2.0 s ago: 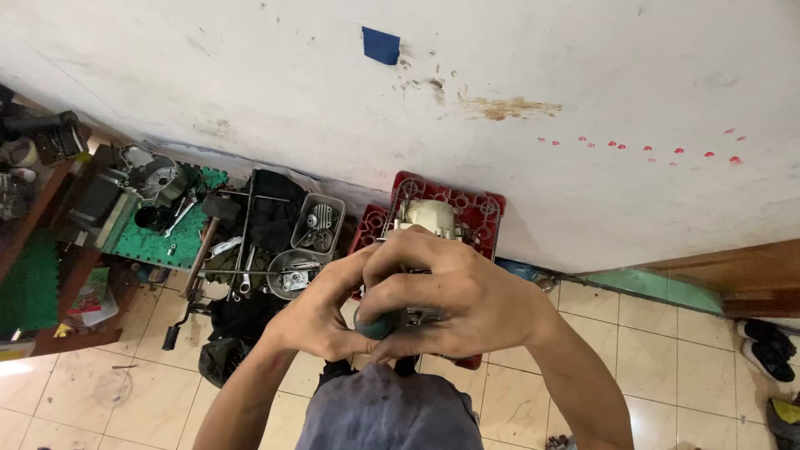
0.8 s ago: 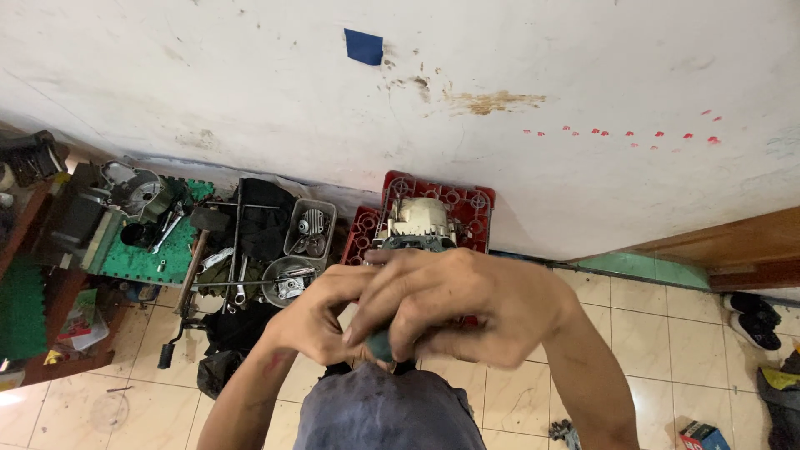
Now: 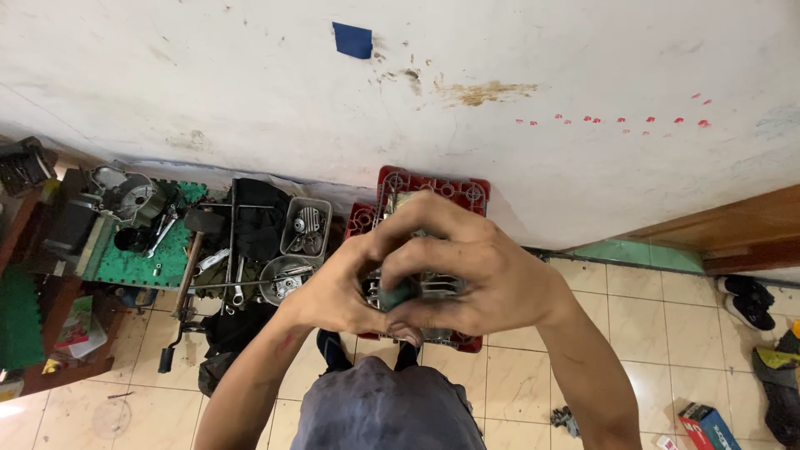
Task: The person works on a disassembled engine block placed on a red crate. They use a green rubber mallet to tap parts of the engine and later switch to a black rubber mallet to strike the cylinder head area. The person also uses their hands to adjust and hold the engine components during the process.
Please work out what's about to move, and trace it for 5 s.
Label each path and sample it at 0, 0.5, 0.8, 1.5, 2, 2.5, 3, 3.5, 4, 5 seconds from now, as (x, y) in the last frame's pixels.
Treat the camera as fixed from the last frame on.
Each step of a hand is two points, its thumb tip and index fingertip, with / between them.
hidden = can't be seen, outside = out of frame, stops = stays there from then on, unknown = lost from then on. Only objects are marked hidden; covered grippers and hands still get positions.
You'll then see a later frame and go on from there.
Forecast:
green-handled screwdriver: (396, 297) (395, 297) (383, 297) (377, 307) (382, 314) (386, 313) (357, 304) (341, 331) (340, 358) (331, 377)
left hand: (409, 343)/(423, 261) (393, 341)/(414, 275) (416, 341)/(397, 276) (371, 337)/(390, 283) (357, 323)/(400, 300) (366, 326)/(404, 299) (325, 291)/(381, 313) (336, 369)/(339, 303) (310, 370)/(359, 362) (316, 411)/(327, 355)
right hand: (393, 327)/(390, 289) (418, 301)/(399, 285) (429, 316)/(438, 307) (415, 314)/(433, 312) (414, 319)/(433, 314) (413, 319)/(430, 315) (429, 320)/(434, 317) (412, 318)/(424, 311) (419, 317)/(430, 313) (418, 316)/(435, 307)

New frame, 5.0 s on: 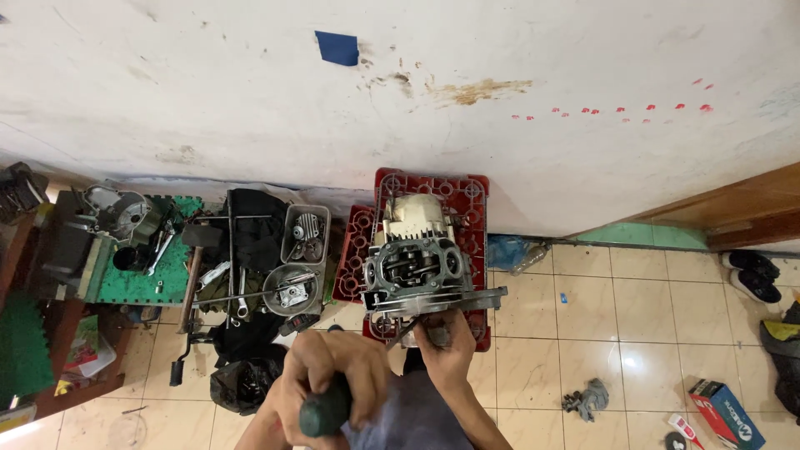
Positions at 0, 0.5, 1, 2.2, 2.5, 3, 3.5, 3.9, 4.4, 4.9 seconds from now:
green-handled screwdriver: (326, 408) (333, 396) (331, 396) (341, 400) (352, 409) (339, 409) (357, 387) (345, 377) (346, 378) (269, 379)
left hand: (313, 445)/(321, 384) outside/(334, 373) outside/(331, 378) outside/(346, 374) outside/(356, 396) outside/(367, 426) outside/(386, 382) (364, 419)/(332, 347) (368, 427)/(343, 349) outside/(210, 401)

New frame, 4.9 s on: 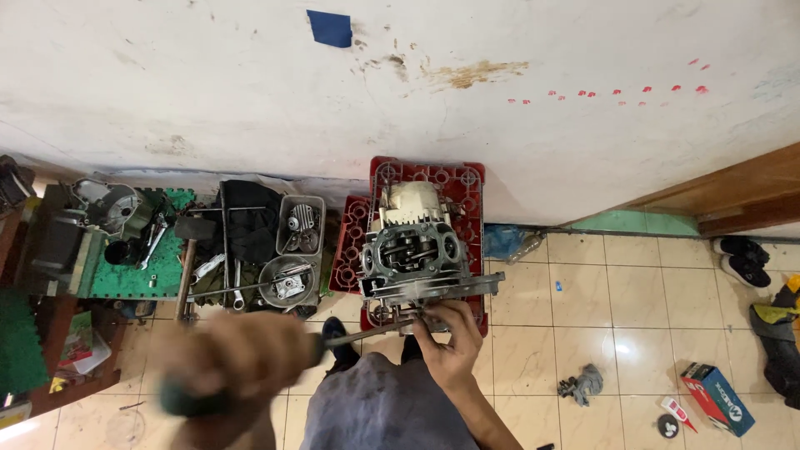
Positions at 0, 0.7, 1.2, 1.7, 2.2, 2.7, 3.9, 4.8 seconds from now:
green-handled screwdriver: (269, 363) (349, 342) (274, 357) (263, 316) (273, 317) (251, 331) (296, 371) (408, 72)
small metal bolt: hidden (401, 328) (313, 336) (286, 300) (294, 309) hidden hidden hidden
left hand: (185, 444)/(209, 385) (387, 337)/(382, 325) (305, 345)/(304, 340) (279, 303)/(279, 302) (284, 311)/(286, 311) (264, 322)/(267, 324) (323, 402)/(326, 360) (429, 105)/(438, 30)
right hand: (416, 320)/(429, 309) (416, 336)/(421, 321) (331, 342)/(332, 325) (292, 300)/(293, 296) (299, 306)/(300, 304) (308, 275)/(308, 275) (373, 386)/(372, 367) (444, 199)/(439, 190)

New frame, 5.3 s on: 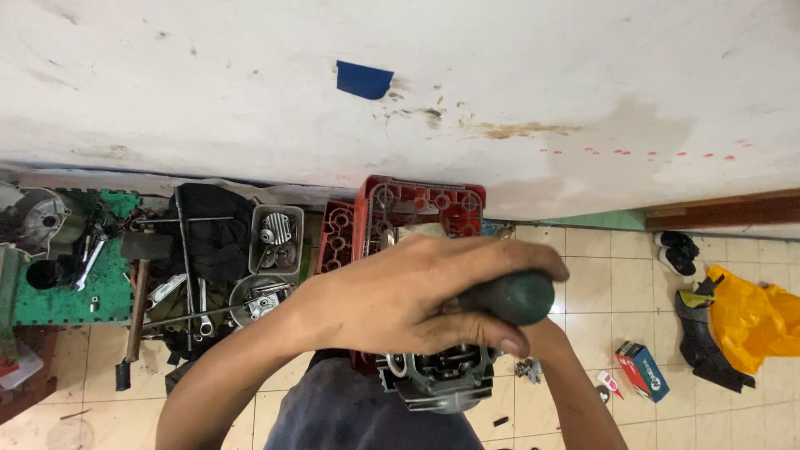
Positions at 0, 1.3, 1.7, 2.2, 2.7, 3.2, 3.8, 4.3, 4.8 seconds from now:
green-handled screwdriver: (506, 297) (389, 210) (501, 212) (541, 231) (481, 236) (482, 240) (479, 233) stops
left hand: (515, 356)/(561, 272) (364, 221)/(352, 191) (494, 223)/(502, 181) (365, 215)/(364, 204) (307, 299)/(309, 295) (337, 294)/(339, 290) (405, 443)/(377, 323) (407, 428)/(373, 329) (405, 432)/(373, 330)
right hand: (462, 319)/(455, 291) (474, 220)/(472, 216) (507, 243)/(506, 212) (518, 234)/(525, 225) (470, 243)/(478, 227) (472, 245)/(476, 234) (493, 356)/(462, 318) (489, 347)/(466, 317) (494, 343)/(467, 319)

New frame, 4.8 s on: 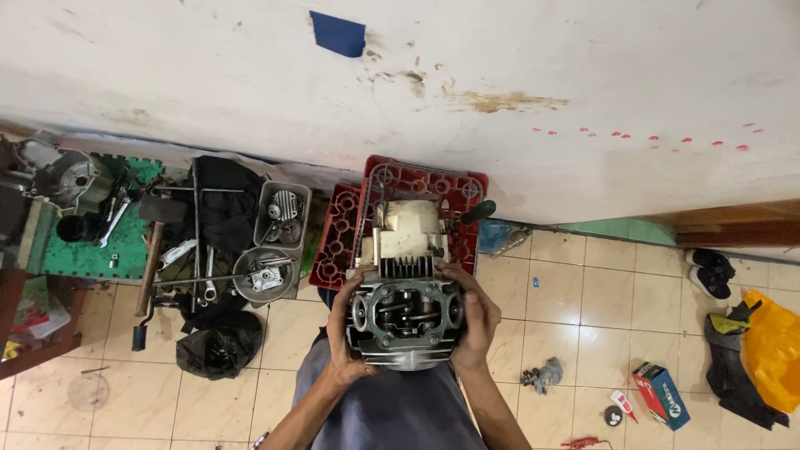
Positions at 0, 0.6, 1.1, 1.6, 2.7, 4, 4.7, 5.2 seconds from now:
black rubber mallet with wooden handle: (156, 241) (156, 241) (156, 241) (156, 241) (154, 228) (541, 336) (527, 345) (542, 343)
left hand: (375, 368)/(357, 278) (377, 366)/(353, 279) (362, 378)/(354, 279) (231, 255)/(214, 245) (159, 257)/(151, 266) (414, 374)/(382, 273) (420, 356)/(424, 286) (422, 348)/(415, 296)
right hand: (470, 292)/(447, 272) (494, 287)/(470, 270) (476, 290)/(456, 264) (466, 282)/(452, 270) (179, 254)/(184, 257) (523, 348)/(519, 359) (526, 352)/(510, 373) (543, 351)/(525, 374)

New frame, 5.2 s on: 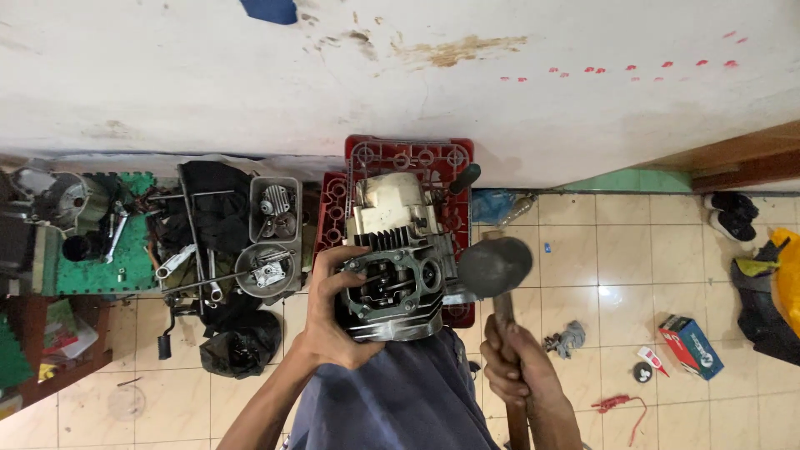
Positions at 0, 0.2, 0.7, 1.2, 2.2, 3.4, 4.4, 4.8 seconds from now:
black rubber mallet with wooden handle: (504, 310) (525, 303) (538, 300) (533, 302) (564, 278) (521, 267) (511, 276) (496, 293)
left hand: (382, 327)/(358, 276) (381, 328)/(357, 276) (377, 331)/(356, 277) (379, 332)/(360, 280) (377, 328)/(358, 278) (306, 296)/(302, 247) (368, 275)/(350, 244) (359, 276)/(341, 244)
right hand: (513, 319)/(496, 344) (538, 306)/(506, 313) (553, 308)/(523, 321) (544, 309)/(510, 303) (561, 285)/(543, 266) (517, 278)/(516, 251) (504, 284)/(506, 262) (490, 306)/(490, 270)

